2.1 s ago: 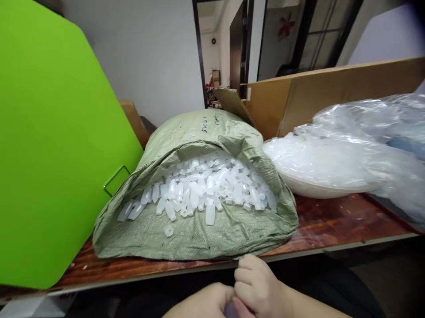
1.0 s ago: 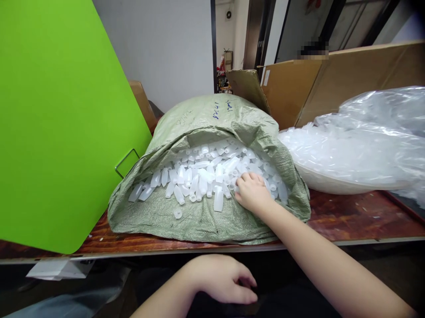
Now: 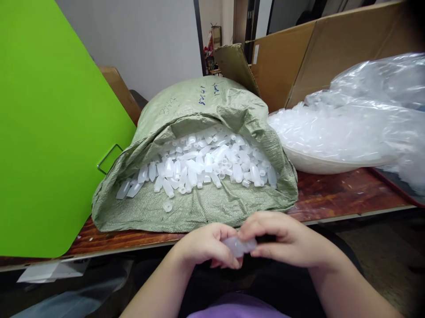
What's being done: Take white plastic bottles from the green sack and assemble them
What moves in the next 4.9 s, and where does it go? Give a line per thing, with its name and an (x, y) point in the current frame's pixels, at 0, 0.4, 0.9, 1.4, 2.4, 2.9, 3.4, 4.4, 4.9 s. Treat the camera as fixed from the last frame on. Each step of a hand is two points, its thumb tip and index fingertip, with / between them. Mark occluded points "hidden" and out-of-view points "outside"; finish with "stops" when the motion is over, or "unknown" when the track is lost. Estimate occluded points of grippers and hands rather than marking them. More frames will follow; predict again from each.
white plastic bottle: (234, 246) (238, 266) (234, 266) (236, 247) (242, 280) (238, 269) hidden hidden hidden
clear plastic cap: (249, 245) (250, 264) (255, 255) (248, 241) hidden hidden hidden hidden hidden
clear plastic cap: hidden hidden hidden hidden hidden hidden (244, 184) (241, 214) (242, 216)
left hand: (239, 273)/(242, 261) (251, 312)/(239, 287) (249, 282)/(247, 285) (251, 273)/(236, 263) outside/(240, 307) (251, 306)/(235, 289) (243, 273)/(241, 265) (171, 182)/(185, 174) (157, 196)/(157, 165)
right hand: (254, 257)/(239, 245) (252, 278)/(243, 267) (259, 268)/(246, 251) (251, 247)/(245, 241) (246, 301)/(251, 278) (240, 290)/(240, 265) (245, 185)/(251, 185) (238, 222)/(236, 207) (238, 223)/(237, 208)

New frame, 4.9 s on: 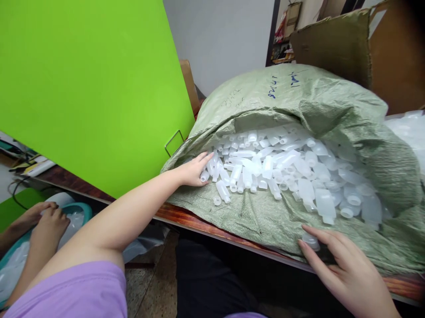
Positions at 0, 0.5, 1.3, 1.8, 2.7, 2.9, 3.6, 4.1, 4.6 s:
clear plastic cap: (310, 241) (309, 241) (310, 239) (324, 225) (323, 236) (307, 238) (280, 227) (283, 228) (285, 227)
bunch of white plastic bottles: hidden hidden (203, 167) (199, 158) (214, 203) (262, 250) (276, 254) (275, 251) (275, 249)
left hand: (206, 182)/(212, 153) (202, 178)/(212, 162) (204, 161)/(205, 163) (205, 162)/(200, 160) (223, 208)/(223, 195) (271, 270)/(270, 250) (280, 268)/(281, 253) (271, 268)/(283, 255) (269, 264)/(282, 253)
right hand: (303, 247)/(304, 229) (302, 249)/(302, 229) (302, 245)/(304, 229) (322, 231)/(316, 214) (313, 241)/(313, 221) (301, 244)/(298, 224) (296, 236)/(281, 234) (282, 223)/(291, 238) (294, 230)/(286, 223)

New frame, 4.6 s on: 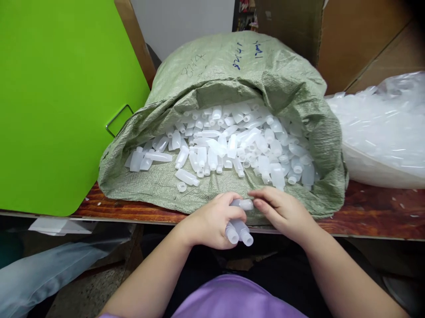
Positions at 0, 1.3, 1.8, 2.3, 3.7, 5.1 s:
bunch of white plastic bottles: (238, 225) hidden hidden (234, 210) (231, 198) (233, 194)
clear plastic cap: hidden hidden hidden (250, 171) (245, 204) (249, 201)

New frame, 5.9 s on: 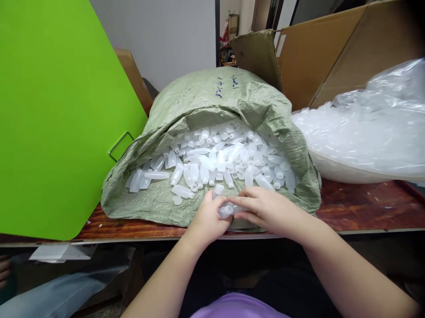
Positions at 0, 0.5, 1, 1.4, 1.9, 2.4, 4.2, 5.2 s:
bunch of white plastic bottles: (224, 205) (223, 204) (222, 203) (227, 213) (232, 283) (241, 305) hidden hidden
white plastic bottle: (183, 192) (183, 192) (183, 192) (183, 192) (183, 192) (183, 192) (183, 192) (192, 193)
clear plastic cap: (177, 200) (177, 200) (177, 200) (177, 200) (177, 200) (177, 200) (177, 200) (207, 212)
right hand: (237, 214)/(228, 201) (236, 193)/(234, 195) (231, 213)/(231, 203) (234, 229)/(236, 217) (238, 301)/(230, 276) (242, 313)/(246, 299) (276, 276)/(278, 284) (200, 217)/(199, 206)

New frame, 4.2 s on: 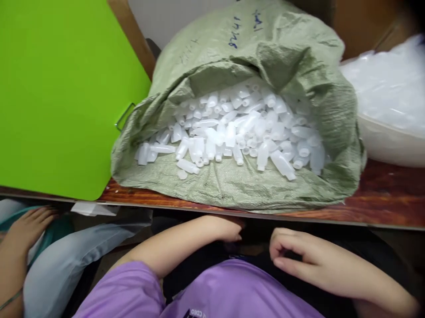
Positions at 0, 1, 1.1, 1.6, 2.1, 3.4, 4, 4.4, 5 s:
white plastic bottle: (188, 166) (192, 170) (193, 171) (225, 218) (234, 233) (225, 236) hidden hidden hidden
clear plastic cap: (182, 174) (207, 188) (218, 185) (230, 218) (248, 234) (234, 237) hidden hidden hidden
pair of white plastic bottles: hidden hidden hidden hidden hidden hidden (171, 152) (178, 149) (189, 170)
clear plastic cap: hidden hidden hidden hidden hidden hidden hidden (199, 172) (243, 182)
left hand: (240, 250)/(244, 240) (184, 174)/(191, 166) (186, 179)/(193, 169) (227, 225)/(220, 224) (240, 268)/(233, 247) (231, 262)/(227, 251) (169, 160)/(178, 147) (174, 149)/(180, 143) (179, 172)/(189, 160)
right hand: (274, 256)/(275, 262) (198, 193)/(199, 183) (209, 191)/(208, 179) (240, 234)/(223, 227) (240, 241)/(246, 239) (233, 243)/(228, 234) (202, 170)/(203, 167) (198, 174)/(198, 168) (240, 192)/(236, 174)

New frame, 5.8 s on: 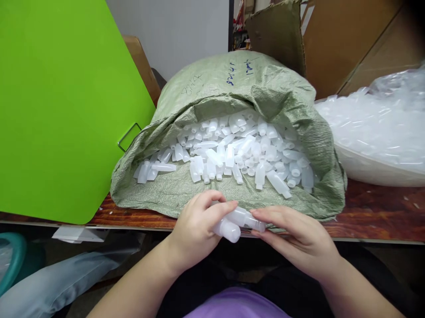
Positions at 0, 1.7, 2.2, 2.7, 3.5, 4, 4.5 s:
pair of white plastic bottles: (232, 223) hidden hidden (250, 252) (246, 270) (249, 283) (256, 278)
clear plastic cap: (257, 224) hidden hidden (243, 242) (239, 240) (247, 252) (246, 248)
clear plastic cap: hidden hidden outside (286, 251) (270, 257) (275, 280) (279, 264)

